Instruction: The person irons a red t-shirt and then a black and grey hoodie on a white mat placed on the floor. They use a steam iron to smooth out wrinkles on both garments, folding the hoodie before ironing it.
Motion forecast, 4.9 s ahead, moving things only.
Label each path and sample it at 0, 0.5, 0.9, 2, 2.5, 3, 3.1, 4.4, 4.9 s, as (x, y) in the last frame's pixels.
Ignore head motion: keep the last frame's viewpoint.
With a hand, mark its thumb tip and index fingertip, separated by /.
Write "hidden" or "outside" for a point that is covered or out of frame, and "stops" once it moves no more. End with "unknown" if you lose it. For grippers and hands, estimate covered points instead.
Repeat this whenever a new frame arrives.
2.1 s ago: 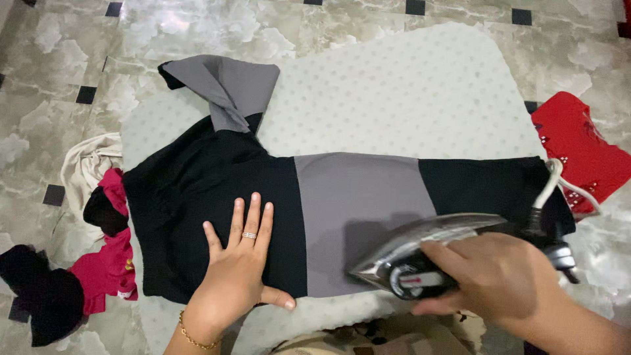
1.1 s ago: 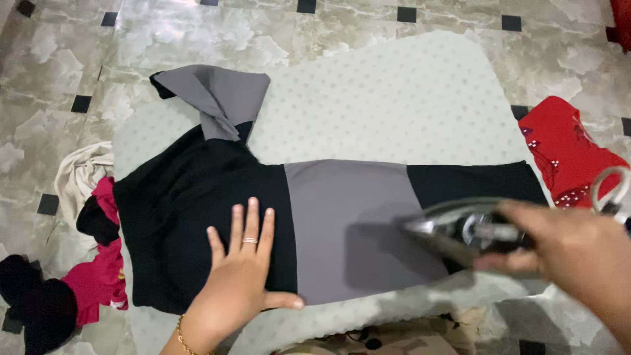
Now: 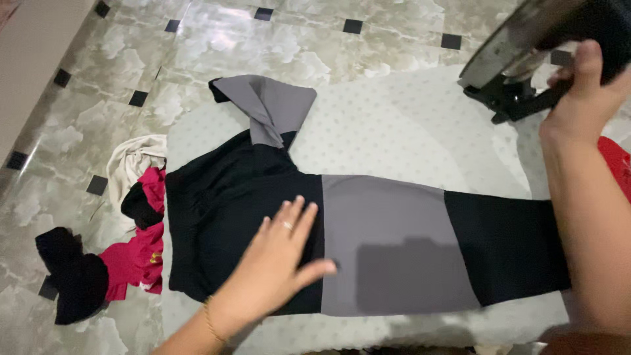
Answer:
black steam iron: (542, 54) (556, 58) stops
black and grey pants: (340, 237) (336, 232) (334, 230) (337, 211) (344, 232) (339, 214) stops
left hand: (334, 267)/(308, 205) (226, 79)/(224, 96) (284, 55)/(273, 36) (194, 175)/(170, 172) (141, 176)/(148, 172) (167, 142)/(170, 149) (176, 145)/(172, 157) (294, 236)/(301, 218) (295, 185)/(304, 160)
right hand: (580, 55)/(591, 47) (531, 129)/(567, 108) (556, 178)/(590, 165) (372, 120)/(378, 107) (565, 191)/(541, 177) (546, 173)/(569, 160) (539, 171)/(570, 158) (545, 222)/(553, 205) (516, 184)/(507, 175)

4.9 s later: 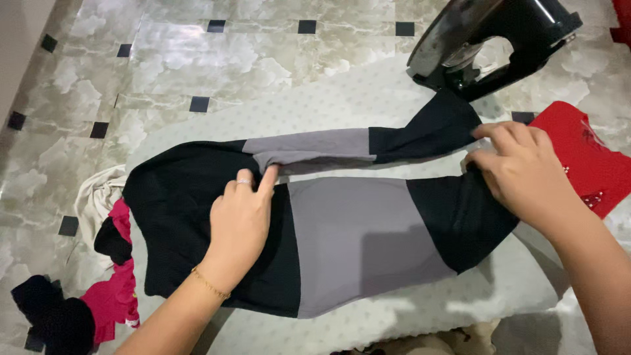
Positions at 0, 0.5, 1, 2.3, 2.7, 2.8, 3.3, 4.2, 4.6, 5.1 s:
black and grey pants: (317, 219) (319, 219) (334, 222) (366, 214) (366, 190) (351, 125) (340, 180) (348, 213) stops
left hand: (267, 193)/(273, 167) (263, 201)/(266, 192) (247, 238)/(237, 222) (215, 216)/(219, 205) (200, 174)/(199, 164) (147, 126)/(145, 115) (181, 222)/(186, 204) (199, 187)/(186, 176) (185, 165)/(182, 174) (311, 218)/(298, 168)
right hand: (483, 170)/(474, 162) (499, 158)/(494, 147) (557, 164)/(557, 162) (558, 151)/(558, 145) (558, 154)/(560, 146) (560, 157)/(561, 148) (536, 197)/(533, 192) (537, 160)/(546, 159) (547, 170)/(558, 159) (538, 172)/(559, 135)

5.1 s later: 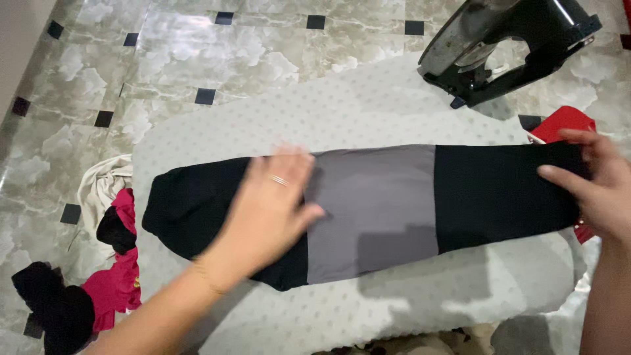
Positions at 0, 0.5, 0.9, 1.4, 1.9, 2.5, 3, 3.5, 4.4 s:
black steam iron: (506, 47) (506, 47) (506, 47) (491, 37) (466, 190) (387, 149) (448, 219) (370, 190) (369, 222)
left hand: (315, 214)/(303, 164) (354, 236)/(343, 179) (340, 167)/(332, 140) (335, 161)/(316, 159) (310, 153)/(299, 154) (277, 153)/(272, 152) (277, 160)/(273, 155) (273, 158)/(280, 148) (270, 160)/(278, 149)
right hand: (545, 174)/(567, 137) (570, 186)/(589, 165) (535, 156)/(570, 130) (494, 41)/(489, 43) (442, 201)/(463, 170) (337, 158)/(356, 113) (430, 258)/(424, 193) (331, 226)/(335, 178) (336, 271)/(334, 221)

